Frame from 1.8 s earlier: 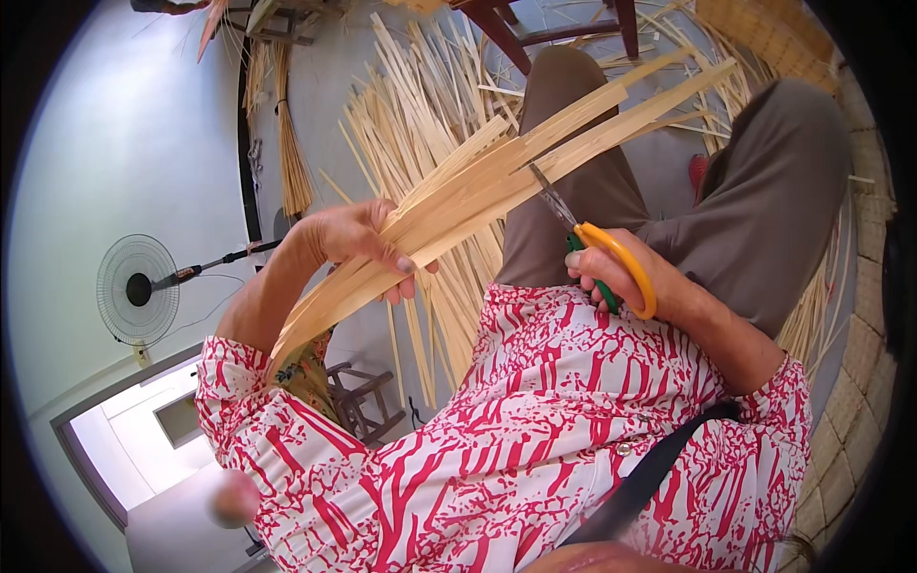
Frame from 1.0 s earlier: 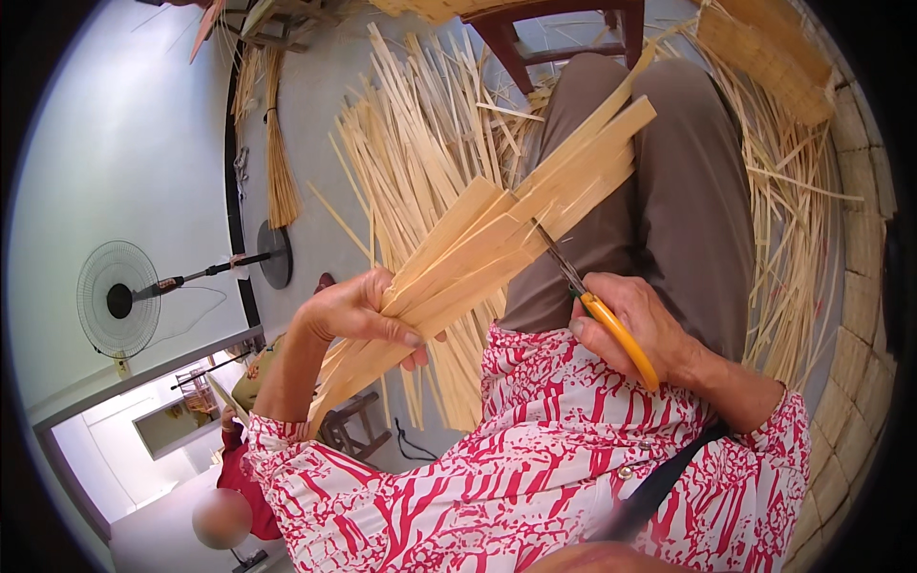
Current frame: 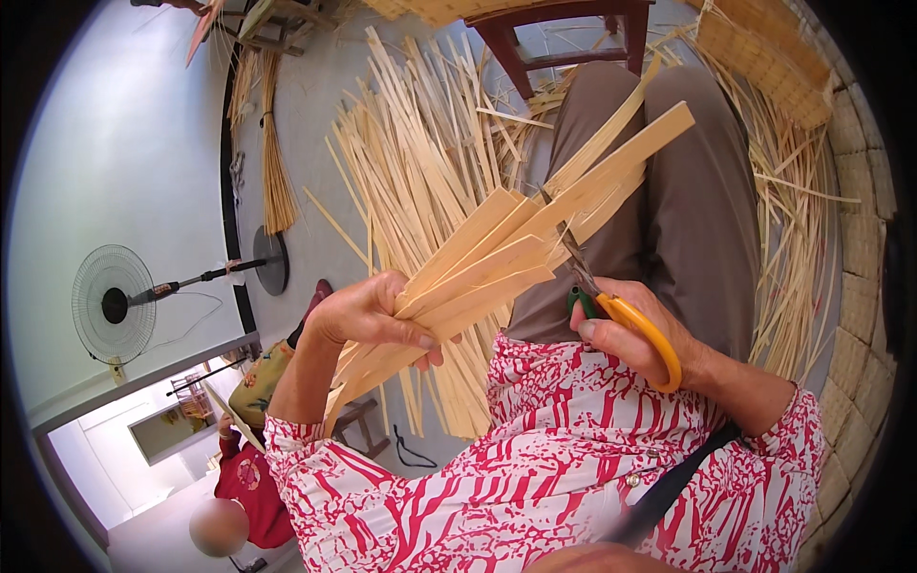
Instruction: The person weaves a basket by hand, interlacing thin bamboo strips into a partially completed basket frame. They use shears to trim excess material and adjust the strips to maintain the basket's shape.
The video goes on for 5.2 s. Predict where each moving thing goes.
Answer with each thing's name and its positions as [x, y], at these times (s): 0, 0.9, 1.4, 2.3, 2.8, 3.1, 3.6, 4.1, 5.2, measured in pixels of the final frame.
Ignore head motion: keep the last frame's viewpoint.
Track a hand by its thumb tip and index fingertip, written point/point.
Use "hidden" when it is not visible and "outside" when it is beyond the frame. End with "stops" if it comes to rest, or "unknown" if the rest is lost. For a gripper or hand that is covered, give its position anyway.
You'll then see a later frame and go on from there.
yellow and green handled shears: [600, 297] [732, 342] [754, 244] [720, 242] hidden hidden hidden hidden hidden
bundle of flat bamboo strips: [451, 282] [407, 255] [496, 203] [527, 167] [382, 168] [532, 220] [574, 267] [595, 187] [647, 225]
left hand: [427, 350]/[445, 331] [417, 318]/[436, 305] [519, 252]/[530, 246] [611, 212]/[595, 192] [387, 284]/[408, 230] [480, 323]/[505, 288] [510, 333]/[514, 322] [640, 209]/[635, 191] [558, 192]/[562, 183]
right hand: [590, 328]/[595, 327] [688, 343]/[722, 334] [743, 228]/[755, 246] [728, 250]/[736, 242] [790, 209]/[789, 193] [731, 285]/[760, 197] [667, 307]/[653, 265] [671, 317]/[654, 286] [761, 198]/[761, 194]

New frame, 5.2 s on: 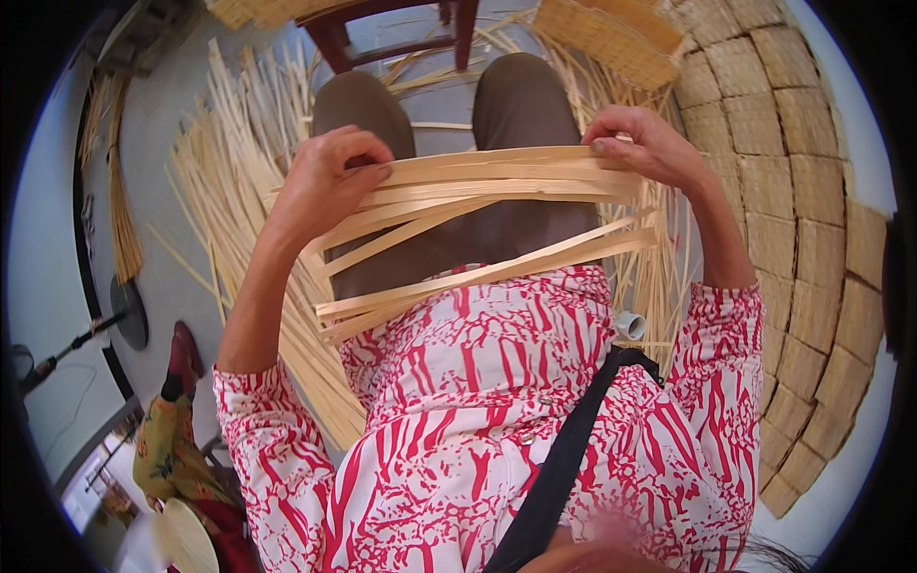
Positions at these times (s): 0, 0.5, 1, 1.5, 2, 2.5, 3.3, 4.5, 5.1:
bundle of flat bamboo strips: [480, 193] [465, 204] stops
pair of long bamboo strips: hidden hidden hidden hidden hidden hidden [437, 159] [404, 118] [393, 38]
single flat bamboo strip: [487, 156] [485, 121] [449, 104] [435, 127] [435, 127] [443, 129] [422, 130] [441, 145] [441, 145]
left hand: [380, 170]/[384, 161] [341, 147]/[340, 147] [262, 131]/[256, 121] [326, 191]/[329, 183] [322, 172]/[322, 165] [317, 136]/[311, 135] [334, 163]/[329, 151] [335, 160]/[331, 155] [381, 57]/[399, 43]
right hand: [596, 143]/[596, 141] [633, 116]/[634, 123] [629, 124]/[633, 135] [610, 138]/[615, 140] [582, 123]/[576, 114] [592, 156]/[592, 154] [570, 140]/[581, 144] [580, 148]/[581, 158] [574, 119]/[563, 130]

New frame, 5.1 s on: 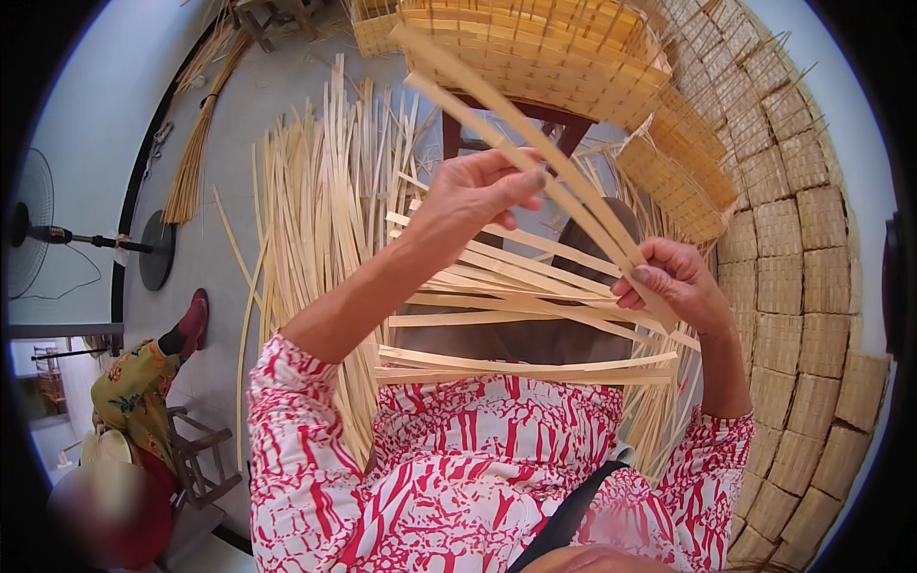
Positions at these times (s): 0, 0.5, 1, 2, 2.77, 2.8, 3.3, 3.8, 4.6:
partly woven bamboo basket: [530, 54] [530, 54] [530, 54] [530, 54] [503, 61] [506, 62] [506, 73] stops
dark red wooden stool: [513, 122] [513, 122] [513, 122] [507, 131] [493, 154] [495, 153] [487, 175] stops
pair of long bamboo strips: [537, 160] [532, 145] [548, 132] [672, 18] outside outside outside [798, 91] [725, 51]
left hand: [530, 174]/[540, 166] [520, 127]/[527, 124] [525, 104]/[532, 99] [532, 112]/[523, 111] [517, 144]/[509, 132] [519, 144]/[509, 131] [375, 90]/[353, 73] outside outside
right hand: [639, 265]/[627, 271] [620, 239]/[607, 244] [630, 222]/[614, 226] [644, 91]/[631, 71] [597, 96]/[582, 88] [596, 97]/[582, 89] [605, 114]/[589, 105] [691, 143]/[684, 118] [674, 111]/[665, 102]

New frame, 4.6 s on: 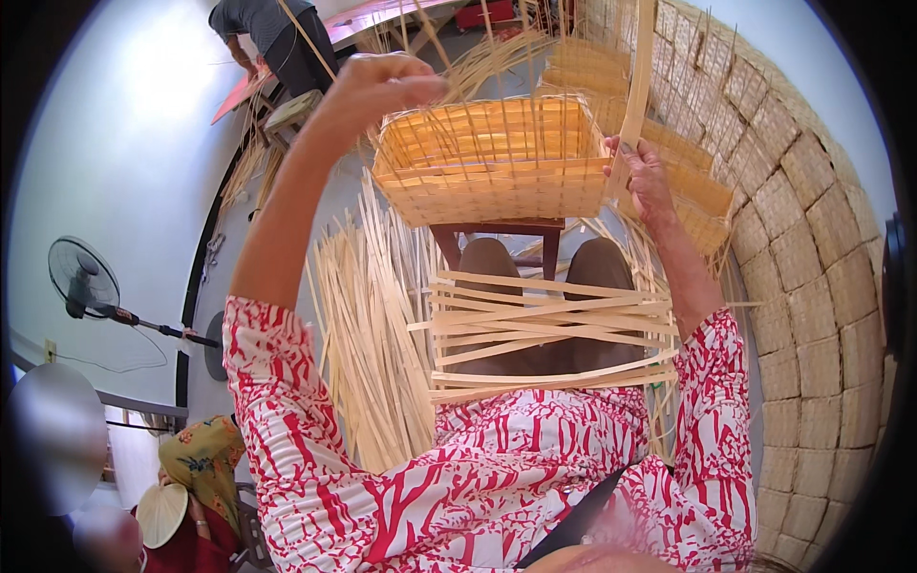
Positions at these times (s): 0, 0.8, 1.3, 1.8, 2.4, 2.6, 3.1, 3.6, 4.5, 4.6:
partly woven bamboo basket: [490, 160] [487, 164] [491, 177] [461, 155] [439, 168] [467, 173] stops
pair of long bamboo strips: [640, 72] [634, 53] [681, 67] outside [524, 104] [487, 135] [472, 137] [466, 151] stops
left hand: [440, 91]/[429, 98] [552, 99]/[551, 57] [581, 130]/[601, 111] [573, 174]/[587, 167] [573, 198]/[588, 179] [547, 111]/[533, 41] [358, 143]/[355, 134] [353, 150]/[357, 142] [337, 172]/[341, 160] [338, 171]/[342, 160]
right hand: [622, 143]/[614, 139] [614, 142]/[604, 140] [626, 138]/[616, 131] [690, 106]/[673, 102] [570, 140]/[571, 140] [579, 141]/[568, 130] [631, 128]/[620, 124] [631, 140]/[623, 135] [621, 150]/[616, 147] [621, 147]/[616, 143]

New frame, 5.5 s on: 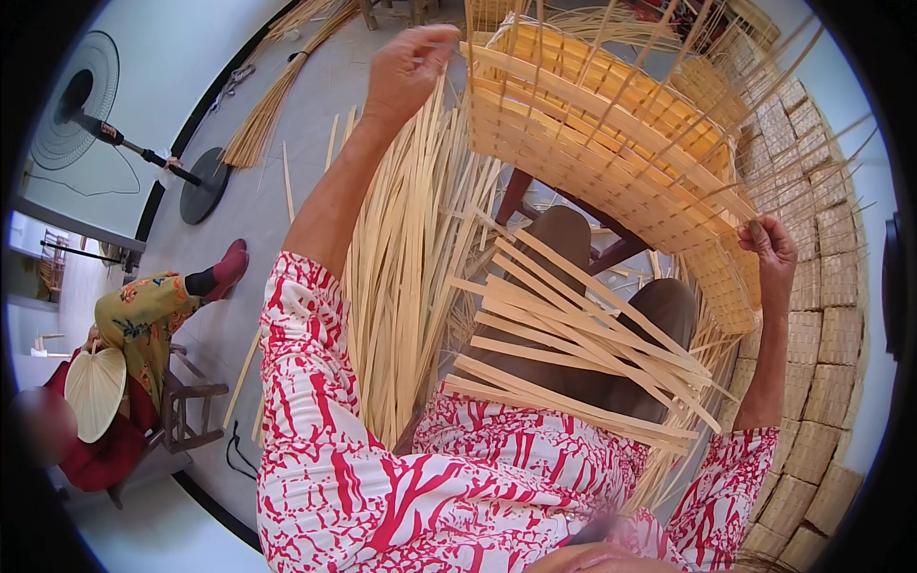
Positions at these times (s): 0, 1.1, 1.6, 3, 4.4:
pair of long bamboo strips: [613, 117] [627, 133] [646, 154] [634, 137] [643, 118]
left hand: [443, 44]/[449, 37] [589, 93]/[598, 87] [586, 97]/[582, 101] [640, 140]/[655, 128] [551, 71]/[556, 53]

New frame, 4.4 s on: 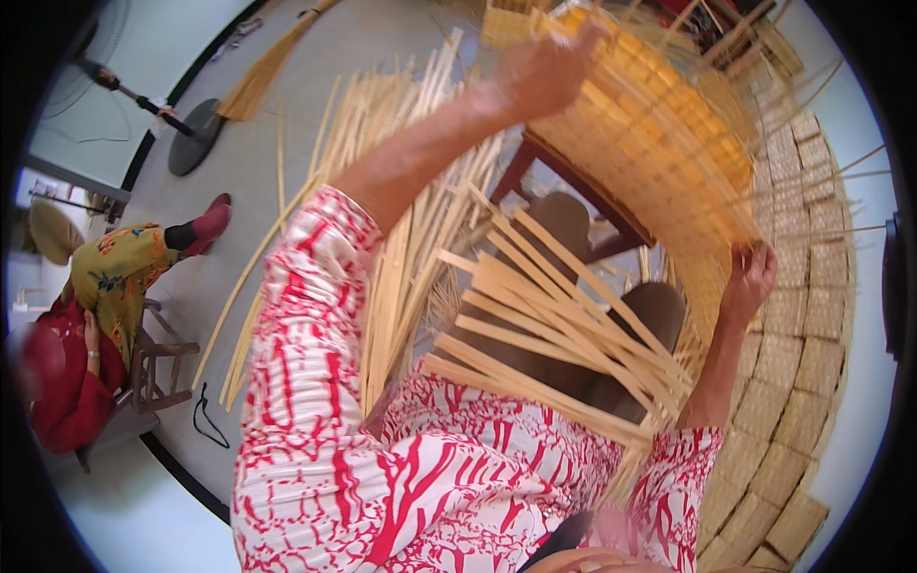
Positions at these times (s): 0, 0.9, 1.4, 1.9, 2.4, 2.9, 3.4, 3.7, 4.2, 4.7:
pair of long bamboo strips: [656, 122] [664, 122] [662, 118] [665, 133] [659, 123] [664, 124] [668, 128] [676, 135] hidden hidden
single flat bamboo strip: [595, 284] [595, 284] [595, 284] [595, 284] [595, 284] [595, 284] [595, 284] [595, 284] [595, 284] [617, 271]
left hand: [578, 59]/[587, 43] [582, 51]/[585, 38] [581, 61]/[547, 44] [584, 52]/[572, 50] [578, 65]/[566, 70] [593, 48]/[595, 35] [592, 47]/[589, 49] [594, 53]/[586, 53] [584, 66]/[588, 52] [533, 183]/[524, 185]
right hand: [764, 249]/[759, 243] [760, 248]/[759, 245] [765, 259]/[763, 254] [759, 264]/[756, 260] [761, 260]/[757, 258] [762, 265]/[759, 258] [768, 264]/[765, 257] [766, 254]/[761, 249] [748, 272]/[744, 259] [681, 354]/[675, 359]

